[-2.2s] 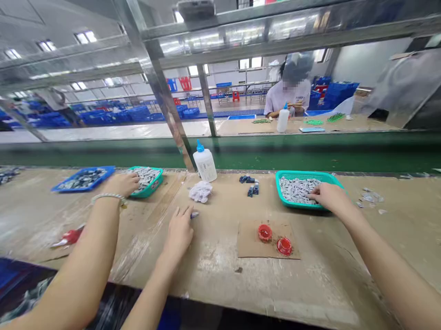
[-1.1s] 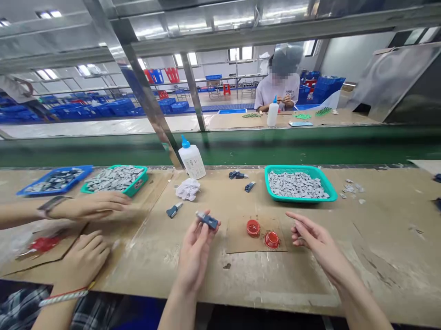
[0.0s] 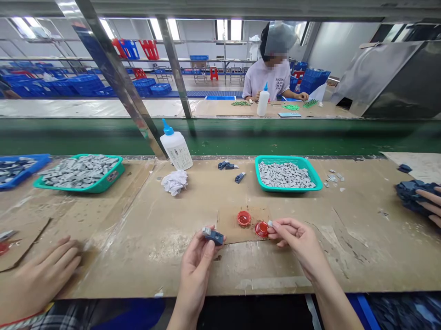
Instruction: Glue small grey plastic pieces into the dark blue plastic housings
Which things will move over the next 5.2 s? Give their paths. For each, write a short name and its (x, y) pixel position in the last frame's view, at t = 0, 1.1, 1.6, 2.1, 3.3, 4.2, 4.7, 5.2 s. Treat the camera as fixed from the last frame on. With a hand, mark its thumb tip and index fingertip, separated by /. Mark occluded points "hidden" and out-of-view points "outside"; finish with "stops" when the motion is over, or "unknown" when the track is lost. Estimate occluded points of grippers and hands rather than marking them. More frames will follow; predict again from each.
dark blue plastic housing: (214, 236) (214, 237) (227, 234) (240, 231) (228, 233) (218, 236) (214, 237) (215, 238)
small grey plastic piece: (270, 224) (263, 226) (265, 231) (267, 236) (314, 196) hidden hidden hidden

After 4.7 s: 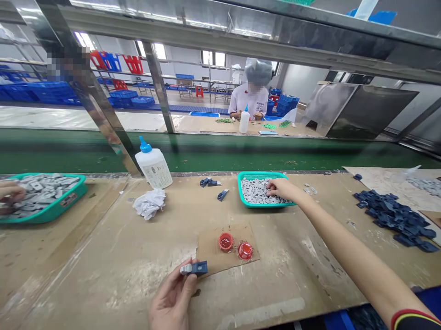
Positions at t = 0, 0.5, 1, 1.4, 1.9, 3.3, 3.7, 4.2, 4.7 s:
dark blue plastic housing: (195, 268) (195, 271) (189, 275) (197, 270) (200, 271) (237, 279) (236, 280) (226, 269) (195, 263)
small grey plastic piece: hidden hidden (282, 192) (270, 247) (251, 250) hidden hidden hidden hidden
left hand: (194, 274)/(187, 263) (194, 276)/(189, 263) (187, 280)/(182, 268) (195, 275)/(190, 264) (197, 278)/(191, 262) (232, 281)/(237, 269) (230, 283)/(233, 270) (233, 282)/(231, 256) (193, 263)/(199, 248)
right hand: (267, 194)/(268, 191) (267, 196)/(271, 196) (282, 196)/(280, 197) (269, 242)/(270, 244) (251, 247)/(255, 253) (241, 276)/(242, 280) (241, 275)/(238, 271) (234, 281)/(240, 285) (268, 219)/(260, 218)

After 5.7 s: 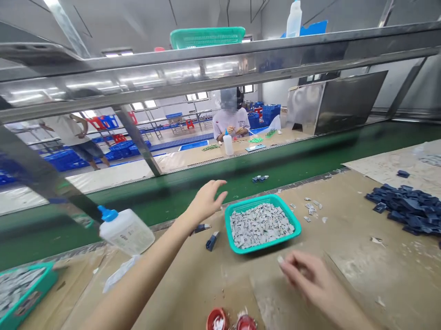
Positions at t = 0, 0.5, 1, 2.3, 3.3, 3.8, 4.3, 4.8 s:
bunch of dark blue housings: (260, 178) (256, 177) (207, 218) hidden hidden hidden hidden hidden
small grey plastic piece: (280, 260) (292, 295) outside outside hidden hidden hidden hidden
left hand: (226, 194)/(226, 185) (257, 182)/(256, 178) (209, 220)/(211, 216) outside outside outside/(187, 327) outside (178, 282)/(179, 272)

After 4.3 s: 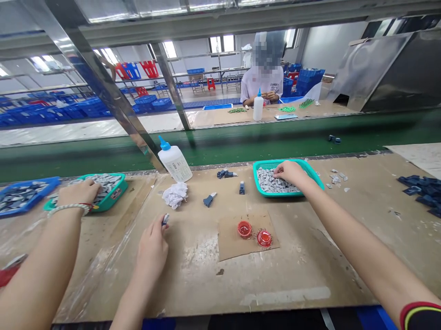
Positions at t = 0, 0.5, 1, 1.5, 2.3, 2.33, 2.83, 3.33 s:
dark blue plastic housing: (209, 199) (209, 199) (219, 222) (242, 240) (267, 255) (267, 255) (258, 260) (249, 271)
small grey plastic piece: hidden (278, 190) (270, 233) (267, 234) hidden hidden hidden hidden
left hand: (163, 230)/(168, 217) (211, 200)/(210, 195) (218, 219)/(220, 215) (245, 242)/(241, 236) (269, 255)/(268, 246) (269, 256)/(269, 247) (261, 260)/(261, 247) (250, 271)/(251, 260)
right hand: (275, 176)/(276, 176) (278, 189)/(281, 192) (269, 235)/(273, 237) (269, 234)/(277, 230) (270, 253)/(275, 243) (271, 254)/(274, 245) (263, 262)/(271, 266) (257, 268)/(256, 258)

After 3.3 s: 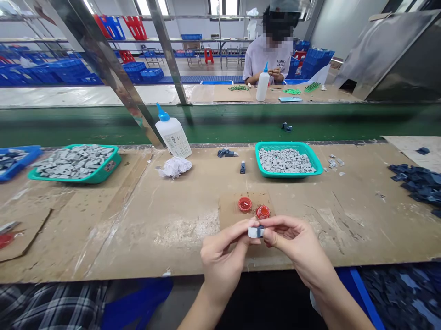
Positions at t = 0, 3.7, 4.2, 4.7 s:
right hand: (260, 234)/(258, 225) (439, 243)/(409, 217) unknown

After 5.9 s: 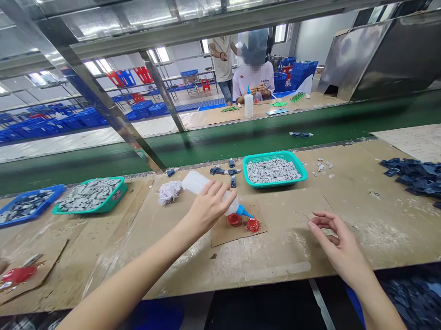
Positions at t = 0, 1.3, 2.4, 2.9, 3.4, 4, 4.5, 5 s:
white glue bottle with blue nozzle: (212, 192) (198, 178) (162, 170) stops
dark blue plastic housing: hidden hidden hidden hidden hidden (196, 198) (193, 224) (197, 227)
bunch of dark blue housings: (300, 135) (300, 135) (300, 135) (262, 133) (215, 165) hidden hidden hidden
small grey plastic piece: hidden hidden hidden hidden (289, 219) (257, 222) stops
left hand: (218, 197)/(233, 194) (201, 191)/(199, 171) (239, 136)/(236, 130) (258, 141)/(257, 138) (219, 172)/(217, 171) (206, 203)/(200, 195) (194, 222)/(190, 207) (199, 229)/(196, 219)
right hand: (312, 223)/(313, 215) (265, 163)/(264, 165) (287, 206)/(282, 209) unknown

